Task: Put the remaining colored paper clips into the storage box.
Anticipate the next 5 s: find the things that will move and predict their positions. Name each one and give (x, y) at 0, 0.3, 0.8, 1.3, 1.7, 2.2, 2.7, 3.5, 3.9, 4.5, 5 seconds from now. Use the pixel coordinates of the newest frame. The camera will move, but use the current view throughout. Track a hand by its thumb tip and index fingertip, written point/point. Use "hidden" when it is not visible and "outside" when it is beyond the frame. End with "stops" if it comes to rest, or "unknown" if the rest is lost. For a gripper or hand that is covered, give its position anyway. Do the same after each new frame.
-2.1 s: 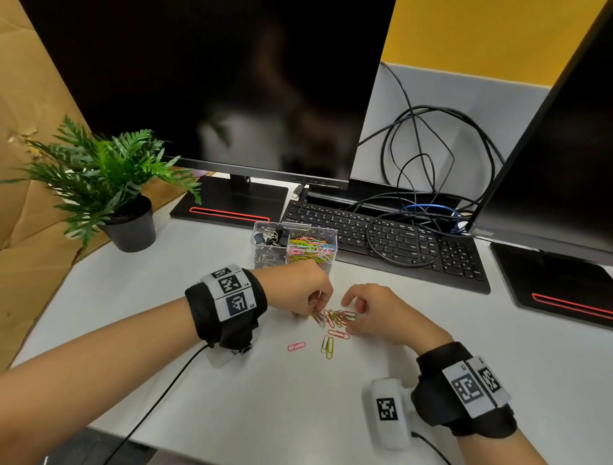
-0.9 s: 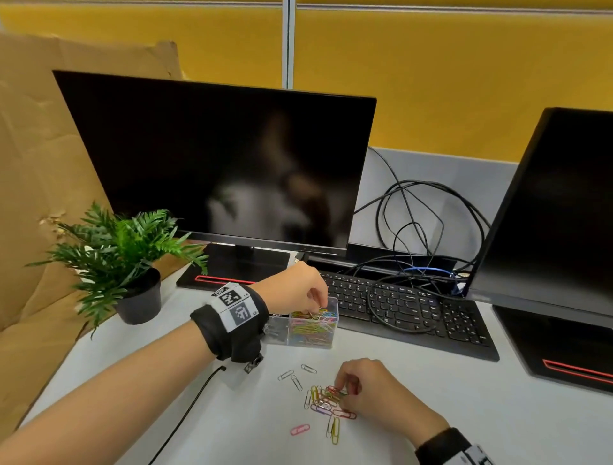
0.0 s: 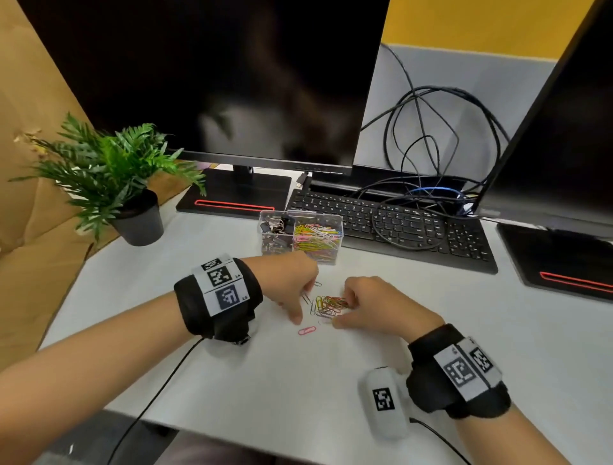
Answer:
large bunch of colored paper clips: (329, 307) (329, 306) (330, 307) (330, 304) (335, 293) (325, 278) (319, 228) (327, 229) hidden hidden hidden
left hand: (300, 324)/(303, 291) (304, 337)/(293, 302) (314, 310)/(313, 274) (323, 337)/(333, 279) (330, 304)/(339, 290) (325, 283)/(327, 277) (319, 231)/(322, 222) (328, 227)/(333, 216) (302, 292)/(307, 276) (317, 306)/(327, 281) (327, 333)/(320, 293)
right hand: (333, 325)/(351, 307) (358, 319)/(371, 306) (348, 311)/(352, 292) (354, 299)/(351, 280) (356, 314)/(351, 289) (351, 313)/(345, 289) (352, 313)/(346, 288) (351, 311)/(345, 288) (350, 311)/(346, 288) (341, 316)/(328, 284) (330, 313)/(353, 306)

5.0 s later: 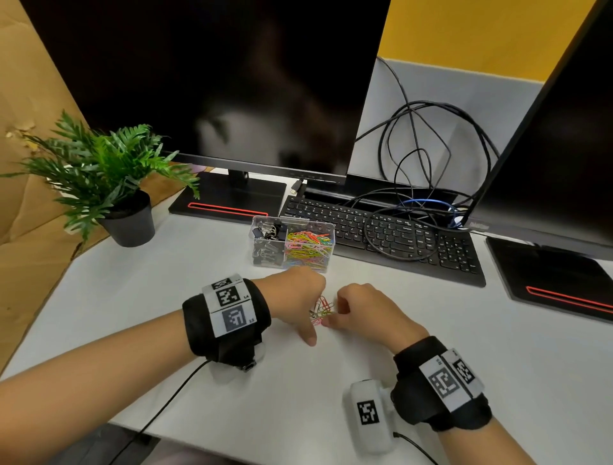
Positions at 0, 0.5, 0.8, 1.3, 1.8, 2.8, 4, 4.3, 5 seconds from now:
small bunch of colored paper clips: (321, 310) (332, 310) (326, 306) (320, 241) (316, 233) hidden hidden hidden hidden
small bunch of red and green paper clips: hidden hidden hidden (323, 312) (323, 312) (329, 307) (333, 305) (328, 264) (312, 234)
left hand: (315, 341)/(309, 300) (326, 313)/(335, 298) (314, 303)/(322, 300) (317, 238)/(327, 240) (320, 229)/(323, 227) (318, 305)/(322, 295) (323, 297)/(321, 302) (320, 261)/(317, 266) (315, 229)/(314, 221)
right hand: (319, 321)/(342, 315) (346, 306)/(364, 305) (345, 307)/(361, 306) (342, 309)/(357, 306) (344, 308)/(356, 304) (331, 313)/(347, 312) (351, 306)/(349, 295) stops

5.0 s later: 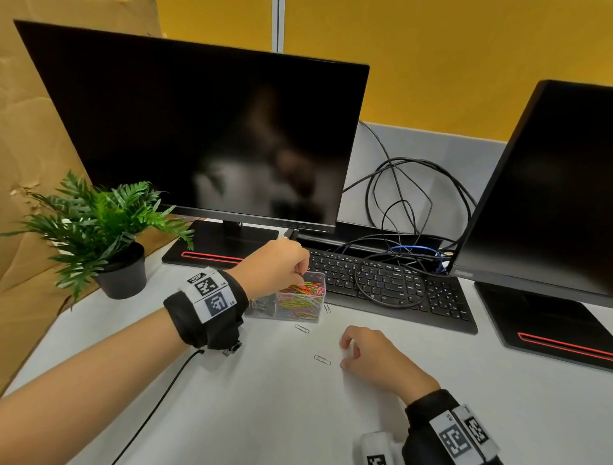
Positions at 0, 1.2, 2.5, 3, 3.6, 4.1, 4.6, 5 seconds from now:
few white paper clips: (322, 359) (325, 352) (305, 343) (323, 354) (313, 359) (312, 358) (305, 355) (303, 355)
left hand: (306, 279)/(304, 271) (307, 344)/(322, 325) (254, 297)/(262, 273) stops
right hand: (343, 358)/(341, 347) (337, 367)/(326, 337) (321, 337)/(314, 342) (336, 356)/(327, 362) (332, 354)/(325, 346) (326, 346)/(317, 348) (316, 350)/(301, 354) (314, 347)/(305, 352)

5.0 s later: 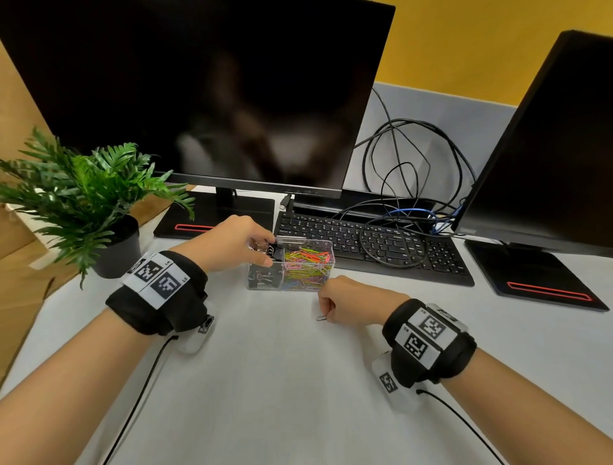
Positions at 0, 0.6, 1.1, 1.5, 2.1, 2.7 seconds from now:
clear plastic storage box: (290, 265) (290, 265) (290, 265) (291, 265) (286, 263) (238, 257)
few white paper clips: (322, 318) (319, 257) (307, 243) hidden hidden hidden
left hand: (272, 262)/(276, 239) (272, 264)/(278, 243) (274, 262)/(281, 241) (272, 259)/(280, 235) (254, 262)/(258, 230) (208, 251)/(208, 207)
right hand: (334, 309)/(327, 315) (322, 259)/(322, 258) (313, 239)/(307, 241) (312, 270)/(312, 225) (307, 269)/(305, 238) (255, 260)/(254, 228)

